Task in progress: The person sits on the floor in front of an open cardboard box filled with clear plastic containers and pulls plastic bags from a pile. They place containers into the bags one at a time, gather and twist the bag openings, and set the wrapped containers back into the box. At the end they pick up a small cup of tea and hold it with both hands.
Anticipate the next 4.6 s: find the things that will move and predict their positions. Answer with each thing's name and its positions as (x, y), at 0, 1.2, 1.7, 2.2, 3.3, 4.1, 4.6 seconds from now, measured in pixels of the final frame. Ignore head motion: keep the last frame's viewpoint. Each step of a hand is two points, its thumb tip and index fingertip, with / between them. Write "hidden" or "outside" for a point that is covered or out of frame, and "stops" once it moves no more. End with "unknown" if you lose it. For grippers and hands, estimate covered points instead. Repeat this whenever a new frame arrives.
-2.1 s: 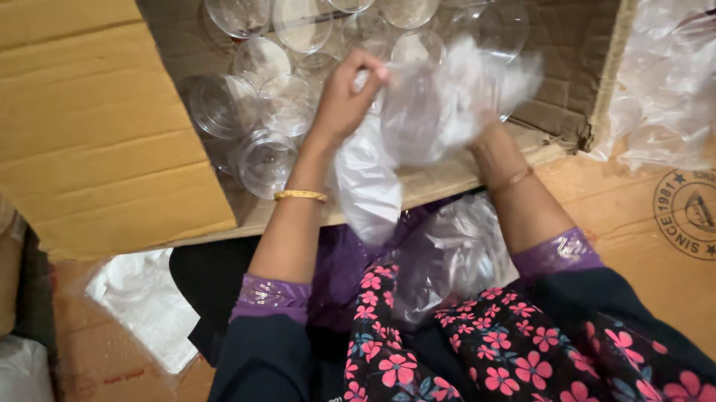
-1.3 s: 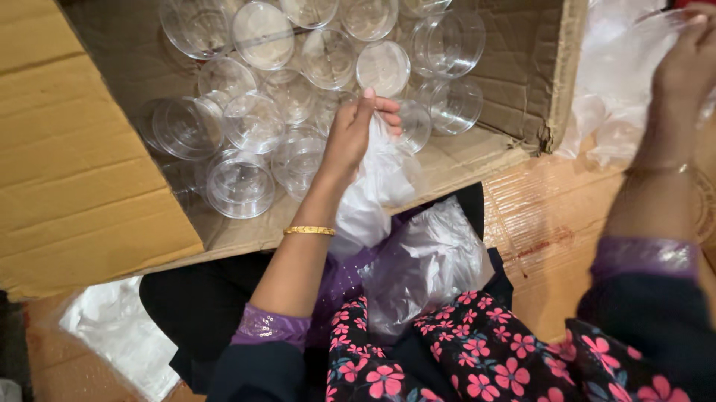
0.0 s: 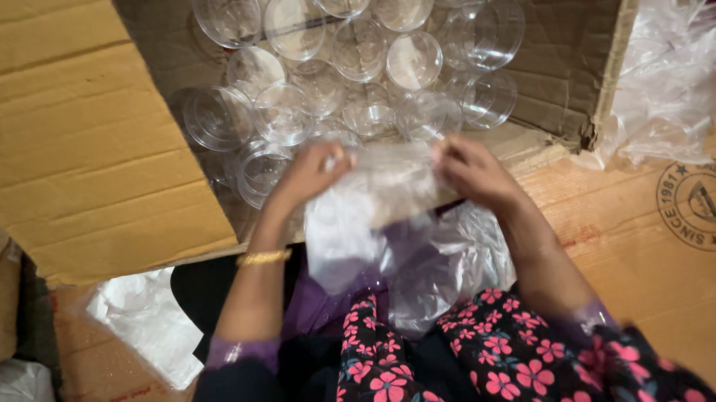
bunch of thin plastic bags: (339, 234) (344, 299) (384, 227) (421, 214) (410, 241) (388, 216) (428, 233)
clear plastic container: (333, 151) (430, 207) (529, 173) hidden hidden hidden hidden
thin clear plastic bag: (392, 179) (442, 190) (558, 151) (695, 68) hidden hidden hidden
clear plastic container: (430, 118) (430, 118) (430, 118) (430, 118) (430, 118) (394, 122) (494, 154)
thin clear plastic bag: hidden hidden hidden hidden (419, 197) (397, 139) (508, 163)
left hand: (352, 159)/(339, 166) (371, 195)/(376, 185) (397, 141)/(403, 134) (386, 121)/(418, 128) (380, 149)/(391, 161) (365, 123)/(363, 122) (439, 146)/(441, 129)
right hand: (435, 156)/(434, 157) (443, 201)/(447, 182) (609, 147)/(588, 121) (627, 27)/(618, 36) (477, 166)/(471, 192) (415, 127)/(402, 109) (526, 171)/(530, 144)

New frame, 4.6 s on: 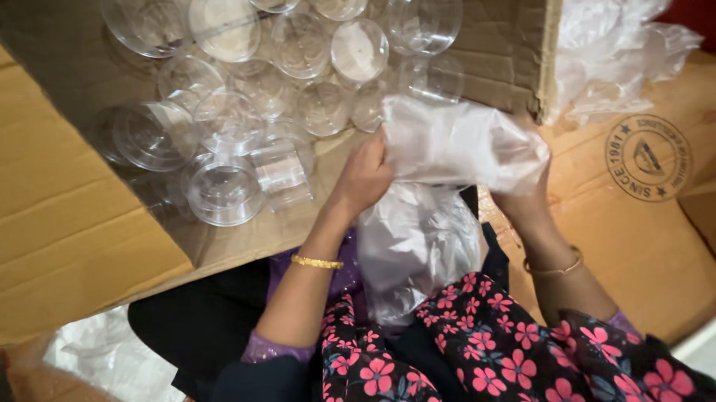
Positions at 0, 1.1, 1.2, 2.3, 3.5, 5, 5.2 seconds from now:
bunch of thin plastic bags: (397, 223) (424, 204) (427, 199) (419, 180) (429, 234) (462, 177) (457, 179)
clear plastic container: (442, 143) (602, 41) hidden hidden hidden hidden hidden
thin clear plastic bag: (464, 143) (600, 35) (588, 34) hidden hidden hidden hidden
clear plastic container: (425, 21) (425, 21) (425, 21) (425, 21) (468, 179) hidden hidden
thin clear plastic bag: hidden hidden hidden (450, 125) (460, 173) hidden hidden
left hand: (395, 134)/(395, 117) (418, 107)/(432, 115) (413, 101)/(433, 116) (400, 98)/(388, 112) (432, 132)/(425, 131) (441, 122)/(440, 110) (441, 130)/(436, 129)
right hand: (482, 149)/(482, 122) (629, 46)/(629, 45) (606, 36)/(608, 27) (514, 79)/(509, 89) (512, 155)/(505, 153) (461, 132)/(460, 118) (465, 132)/(460, 126)

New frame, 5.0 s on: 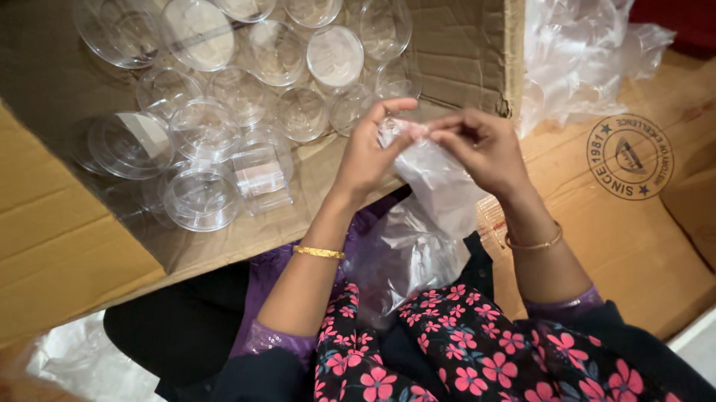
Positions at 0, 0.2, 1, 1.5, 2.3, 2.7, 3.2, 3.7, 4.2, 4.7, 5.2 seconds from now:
bunch of thin plastic bags: (436, 179) (431, 181) (384, 187) (381, 165) (451, 210) (427, 170) (392, 168) (360, 182) (309, 232) (265, 305) (268, 356)
clear plastic container: (398, 82) (398, 82) (398, 82) (432, 155) (555, 153) hidden hidden hidden hidden hidden hidden
thin clear plastic bag: hidden hidden (396, 121) (444, 118) (555, 152) hidden hidden hidden hidden hidden hidden
thin clear plastic bag: hidden hidden hidden hidden hidden hidden hidden hidden (320, 279) (300, 337) (344, 395)
left hand: (412, 125)/(413, 113) (414, 132)/(409, 132) (362, 110)/(354, 116) (403, 151)/(397, 153) (433, 122)/(442, 107) (402, 117)/(406, 90) (377, 154)/(381, 130) (345, 180)/(357, 174) (262, 282)/(264, 292) (244, 382)/(247, 377) outside
right hand: (433, 135)/(431, 121) (437, 134)/(433, 129) (439, 77)/(436, 85) (477, 123)/(470, 122) (566, 110)/(590, 118) (432, 146)/(434, 121) (415, 127)/(414, 120) (382, 160)/(377, 152) (407, 258)/(415, 265) (347, 316)/(353, 300) (409, 356)/(399, 336)

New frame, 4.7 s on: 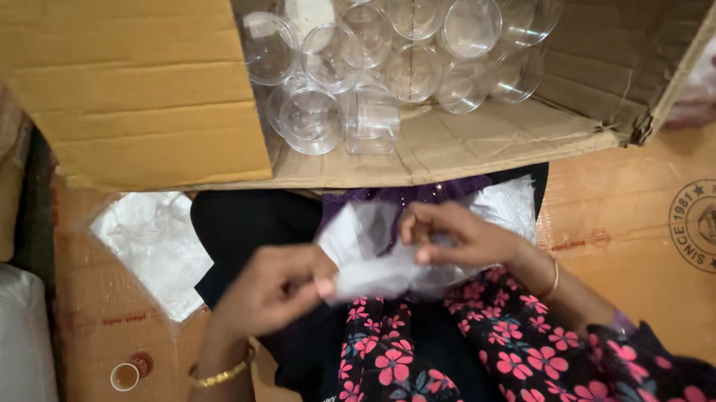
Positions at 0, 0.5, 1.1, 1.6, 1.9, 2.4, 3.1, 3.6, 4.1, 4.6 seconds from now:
bunch of thin plastic bags: (358, 232) (345, 278) (424, 185) (410, 174) (413, 183) (462, 162) (478, 153) (451, 158) (429, 143) (421, 158)
clear plastic container: (373, 116) (373, 116) (373, 116) (404, 119) (426, 122) (561, 243) hidden hidden hidden hidden
thin clear plastic bag: (380, 271) (422, 331) (424, 120) (432, 121) (437, 111) (535, 216) hidden hidden hidden hidden
left hand: (325, 291)/(323, 289) (329, 328)/(329, 326) (376, 115)/(375, 114) (392, 117)/(377, 114) (393, 120)/(384, 115) (510, 94)/(505, 80) (475, 55)/(496, 55) (442, 144)/(446, 82) (422, 95)/(425, 86) (409, 106)/(416, 107)
right hand: (431, 267)/(431, 258) (517, 311)/(488, 298) (447, 93)/(419, 87) (438, 112)/(433, 104) (439, 89)/(433, 85) (572, 175)/(555, 179) (523, 138)/(534, 84) (487, 125)/(487, 108) (461, 129)/(459, 120) (434, 111)/(429, 104)

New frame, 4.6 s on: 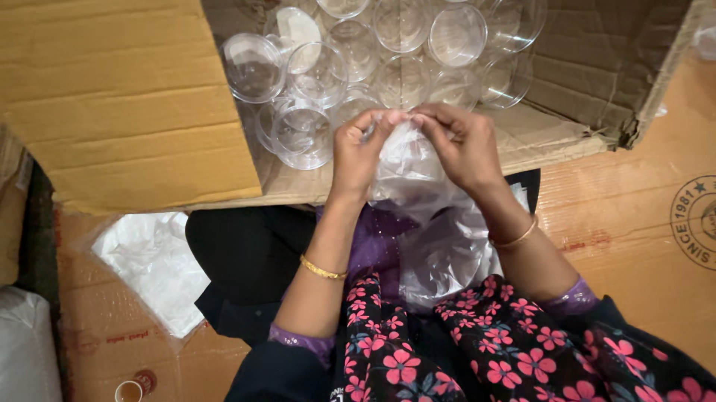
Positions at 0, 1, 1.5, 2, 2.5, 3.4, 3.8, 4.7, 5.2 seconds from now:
bunch of thin plastic bags: (408, 168) (357, 206) (303, 148) (351, 163) hidden hidden hidden hidden hidden
clear plastic container: (303, 136) (303, 136) (337, 134) (359, 132) (448, 158) hidden hidden hidden hidden
thin clear plastic bag: hidden (425, 257) (345, 86) (367, 105) (451, 152) hidden hidden hidden hidden
thin clear plastic bag: hidden hidden hidden hidden hidden (415, 145) (454, 113) (384, 80) (369, 29)
left hand: (394, 117)/(401, 118) (327, 232)/(318, 237) (289, 106)/(291, 100) (336, 138)/(332, 139) (413, 88)/(404, 99) (406, 113)/(409, 96) (438, 116)/(451, 106) (334, 93)/(315, 104) (298, 42)/(283, 44)
right hand: (418, 121)/(413, 115) (528, 179)/(484, 188) (345, 122)/(343, 106) (389, 137)/(389, 141) (489, 86)/(435, 100) (606, 53)/(589, 57) outside (454, 52)/(438, 63) outside

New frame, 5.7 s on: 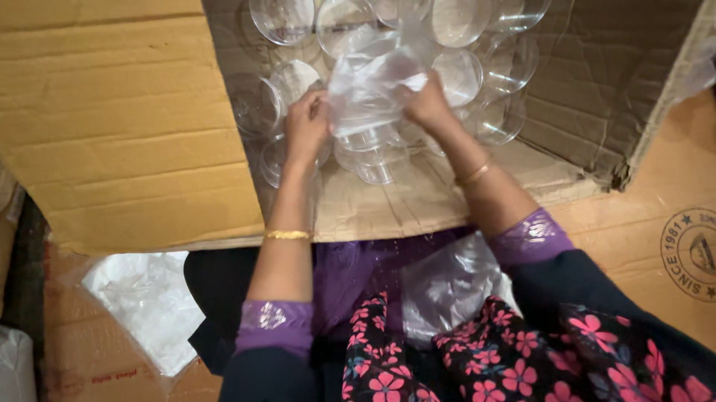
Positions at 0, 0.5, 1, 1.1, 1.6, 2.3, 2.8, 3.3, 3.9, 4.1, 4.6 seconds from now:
loose bundle of translucent plastic bags: (453, 285) (453, 285) (453, 285) (453, 285) (490, 250) (402, 201) (382, 199) (385, 198) (367, 216) (377, 223) (371, 235)
clear plastic container: (365, 121) (386, 133) (610, 159) (685, 158) hidden hidden hidden hidden hidden hidden hidden
thin clear plastic bag: (371, 80) (393, 114) (625, 145) (694, 149) hidden hidden hidden hidden hidden hidden hidden
thin clear plastic bag: hidden hidden hidden hidden hidden hidden hidden hidden (399, 175) (386, 169) (380, 156)
left hand: (327, 100)/(331, 97) (346, 126)/(347, 126) (451, 157)/(455, 164) (463, 235)/(454, 236) (471, 229)/(462, 221) (375, 161)/(379, 142) (362, 152)/(355, 146) (358, 135)/(358, 142) (357, 156)/(345, 162) (351, 135)/(345, 123) (354, 137)/(359, 140)
right hand: (384, 84)/(380, 66) (394, 104)/(388, 97) (704, 149)/(646, 120) outside outside (400, 173)/(400, 167) (392, 154)/(389, 151) (392, 133)/(382, 129) (443, 138)/(436, 142) (401, 126)/(397, 123) (391, 165)/(399, 172)

